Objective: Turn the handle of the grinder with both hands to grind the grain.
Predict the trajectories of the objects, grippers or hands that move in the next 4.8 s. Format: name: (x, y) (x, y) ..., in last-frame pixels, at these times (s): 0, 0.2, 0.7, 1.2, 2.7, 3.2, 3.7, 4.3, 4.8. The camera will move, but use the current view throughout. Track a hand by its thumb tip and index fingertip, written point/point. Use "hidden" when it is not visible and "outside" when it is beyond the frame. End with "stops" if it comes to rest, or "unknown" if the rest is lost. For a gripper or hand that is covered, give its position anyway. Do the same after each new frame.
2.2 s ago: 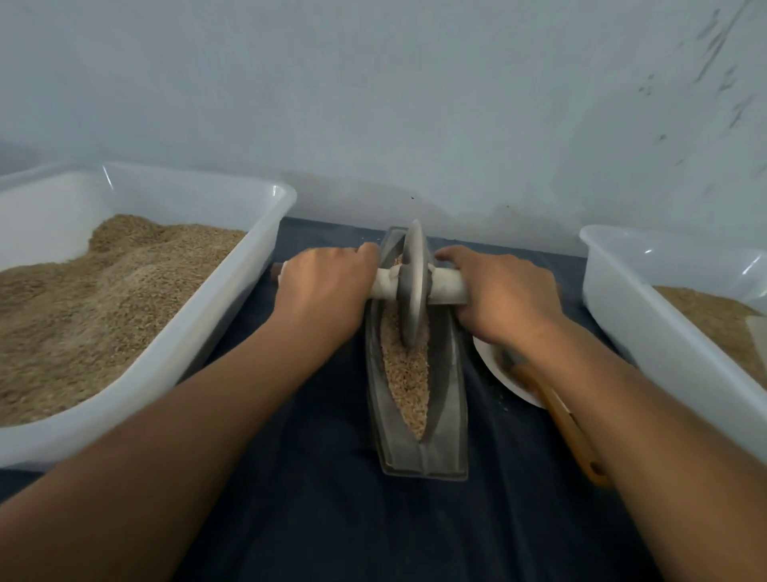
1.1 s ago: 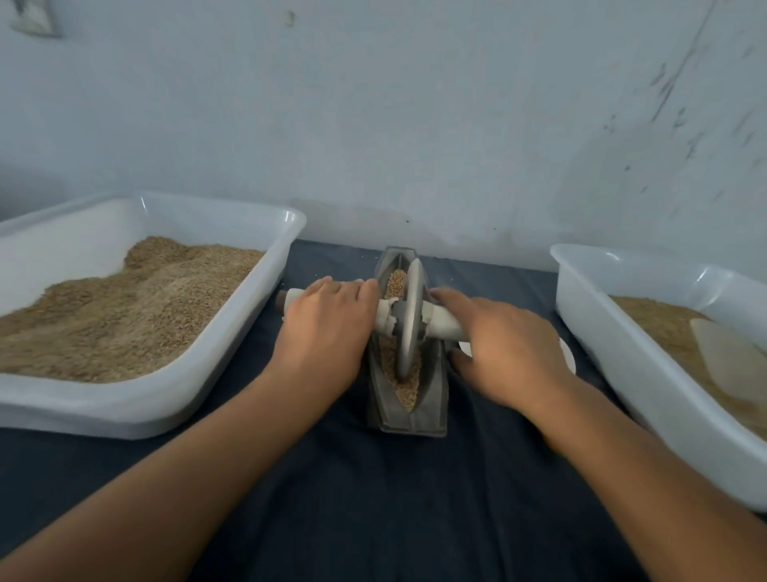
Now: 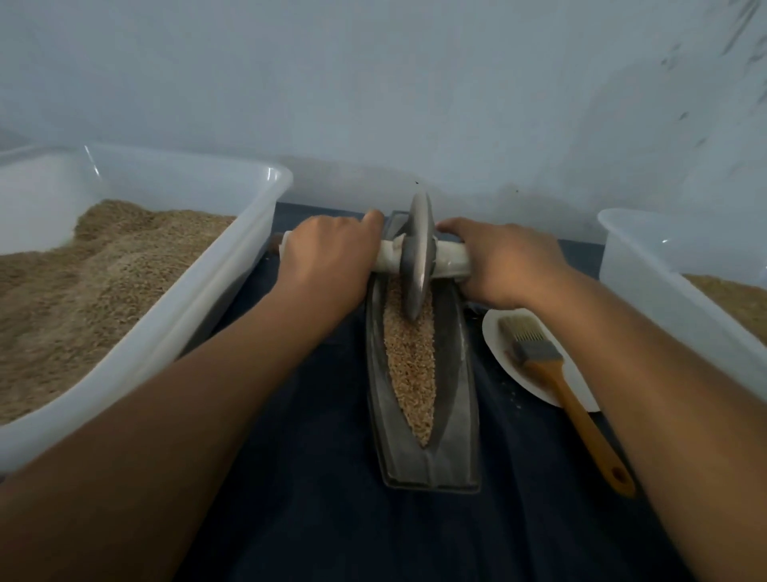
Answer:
metal grinding wheel with white handles: (418, 257) (419, 270) (418, 306) (415, 285) (420, 306) (419, 270) (417, 256) (426, 303) (428, 295)
left hand: (354, 251)/(368, 214) (351, 261)/(366, 231) (349, 315)/(365, 278) (348, 292)/(361, 256) (344, 322)/(361, 285) (353, 265)/(365, 229) (351, 254)/(363, 223) (352, 302)/(374, 272) (358, 302)/(376, 259)
right hand: (452, 278)/(433, 218) (457, 290)/(438, 231) (468, 319)/(442, 266) (459, 294)/(435, 249) (471, 326)/(448, 275) (455, 287)/(440, 246) (455, 279)/(438, 215) (470, 318)/(450, 273) (467, 315)/(451, 274)

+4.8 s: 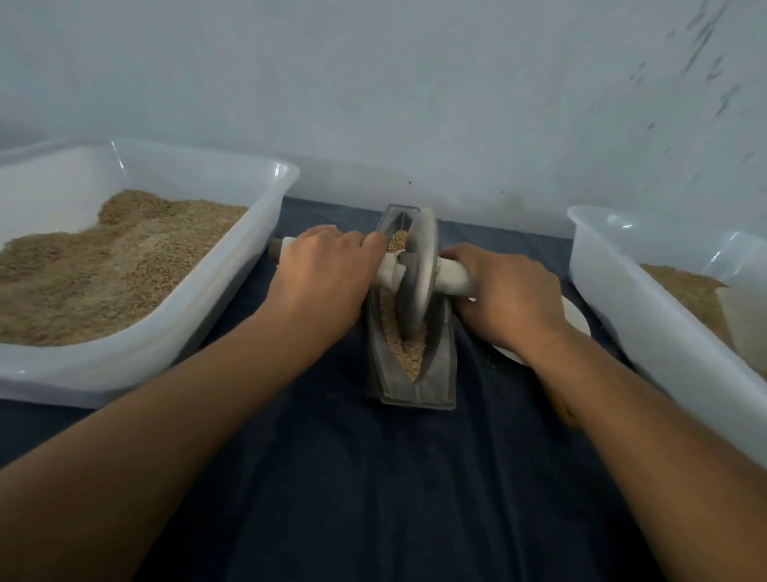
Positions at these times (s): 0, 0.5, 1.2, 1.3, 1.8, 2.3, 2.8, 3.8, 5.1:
metal grinding wheel with white handles: (418, 272) (413, 245) (407, 263) (411, 270) (417, 279) (415, 249) (415, 253) (437, 270) (409, 246)
left hand: (358, 278)/(374, 240) (353, 243)/(369, 205) (357, 266)/(363, 239) (356, 274)/(364, 247) (353, 279)/(371, 249) (356, 240)/(365, 210) (351, 239)/(364, 218) (366, 267)/(389, 241) (348, 242)/(367, 207)
right hand: (452, 291)/(438, 255) (442, 266)/(426, 218) (440, 276)/(429, 234) (448, 285)/(435, 246) (453, 297)/(442, 257) (445, 269)/(430, 220) (446, 274)/(431, 228) (493, 285)/(467, 252) (447, 265)/(431, 216)

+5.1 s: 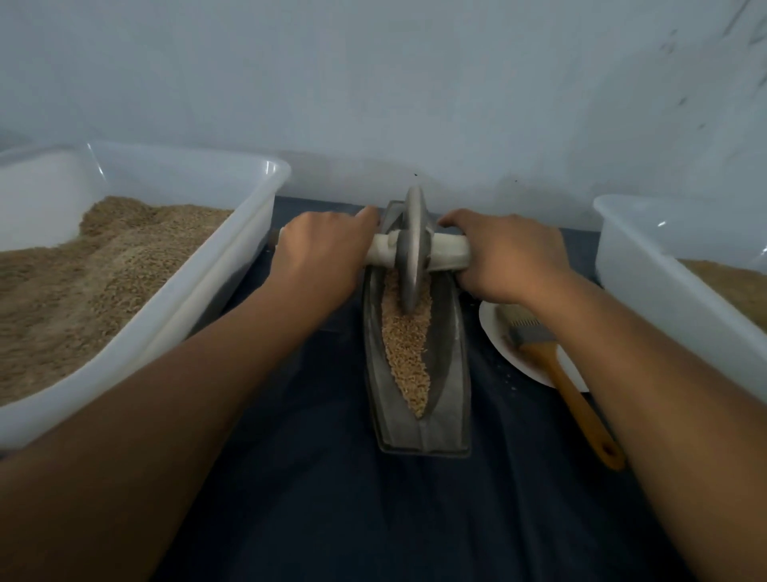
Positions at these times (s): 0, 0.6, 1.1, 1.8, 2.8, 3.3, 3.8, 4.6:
metal grinding wheel with white handles: (413, 250) (426, 294) (410, 280) (412, 254) (411, 293) (412, 253) (418, 260) (414, 307)
left hand: (345, 248)/(366, 209) (346, 290)/(370, 256) (352, 292)/(363, 250) (366, 247)/(373, 215) (349, 299)/(362, 263) (355, 245)/(366, 216) (355, 259)/(362, 238) (335, 307)/(351, 284)
right hand: (456, 270)/(438, 216) (482, 311)/(466, 281) (468, 291)/(458, 267) (455, 273)/(435, 223) (461, 307)/(454, 272) (450, 270)/(438, 216) (463, 277)/(446, 253) (479, 323)/(471, 291)

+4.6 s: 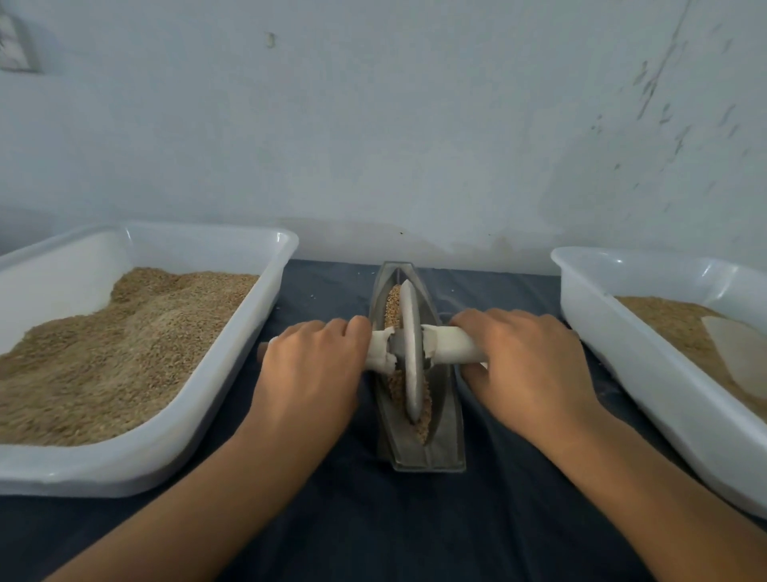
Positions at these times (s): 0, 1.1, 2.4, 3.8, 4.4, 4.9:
metal grinding wheel with white handles: (411, 349) (408, 295) (410, 317) (416, 347) (411, 312) (399, 293)
left hand: (346, 353)/(358, 333) (364, 292)/(378, 262) (352, 320)/(369, 260) (362, 364)/(367, 312) (351, 313)/(364, 282) (363, 299)/(366, 264)
right hand: (465, 359)/(457, 333) (440, 311)/(430, 278) (446, 328)/(437, 298) (470, 368)/(471, 341) (447, 322)/(441, 297) (440, 298)/(427, 277)

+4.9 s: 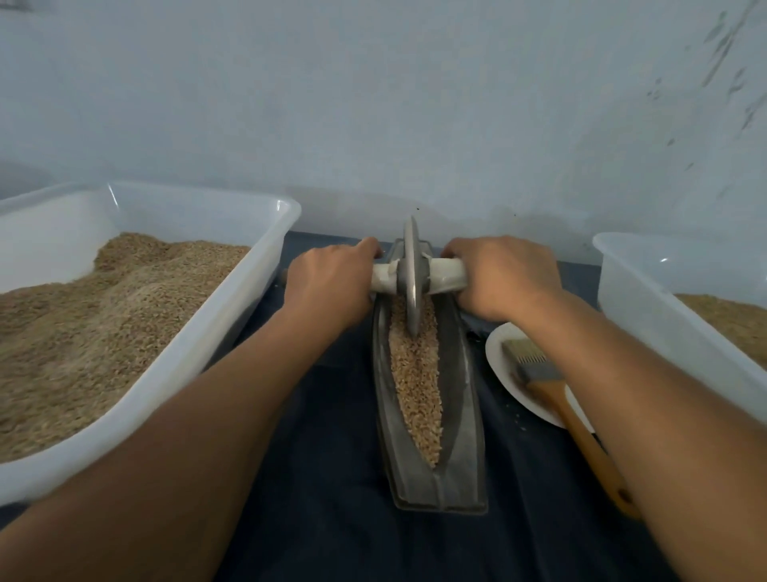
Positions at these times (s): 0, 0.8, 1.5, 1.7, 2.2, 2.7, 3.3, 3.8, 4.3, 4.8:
metal grinding wheel with white handles: (412, 276) (435, 336) (432, 336) (432, 336) (422, 304) (420, 281) (429, 325) (422, 336) (422, 293) (416, 275)
left hand: (371, 282)/(377, 241) (359, 334)/(389, 278) (365, 337)/(379, 312) (364, 336)/(378, 313) (369, 302)/(380, 269) (369, 277)/(381, 250) (355, 336)/(380, 288) (349, 365)/(371, 306) (355, 286)/(374, 258) (364, 277)/(384, 238)
right hand: (460, 285)/(446, 259) (489, 352)/(477, 320) (482, 358)/(479, 327) (482, 360)/(479, 329) (466, 310)/(461, 284) (465, 293)/(459, 275) (472, 343)/(471, 310) (484, 357)/(485, 330) (471, 316)/(473, 296) (470, 307)/(470, 290)

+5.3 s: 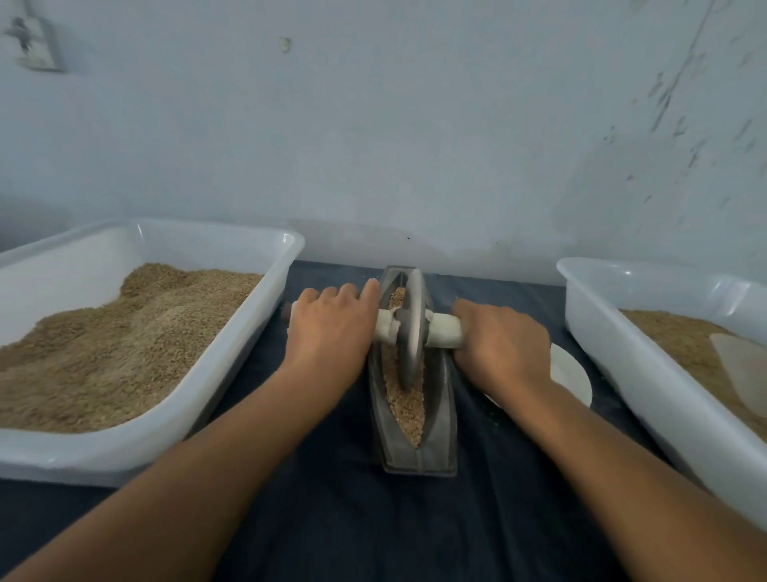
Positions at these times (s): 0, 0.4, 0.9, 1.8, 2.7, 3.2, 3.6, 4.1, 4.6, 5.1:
metal grinding wheel with white handles: (412, 328) (419, 351) (415, 336) (412, 309) (416, 354) (411, 325) (410, 304) (411, 320) (420, 350) (420, 344)
left hand: (349, 332)/(369, 274) (355, 347)/(378, 308) (351, 332)/(369, 297) (358, 306)/(364, 283) (355, 362)/(364, 334) (346, 329)/(364, 295) (356, 308)/(362, 285) (350, 320)/(361, 298) (345, 359)/(368, 326) (345, 349)/(367, 323)
right hand: (460, 339)/(464, 331) (457, 357)/(466, 345) (453, 345)/(462, 330) (449, 333)/(448, 325) (465, 364)/(479, 355) (452, 338)/(458, 329) (453, 340)/(461, 334) (449, 338)/(452, 330) (463, 362)/(479, 356) (459, 355)/(474, 347)

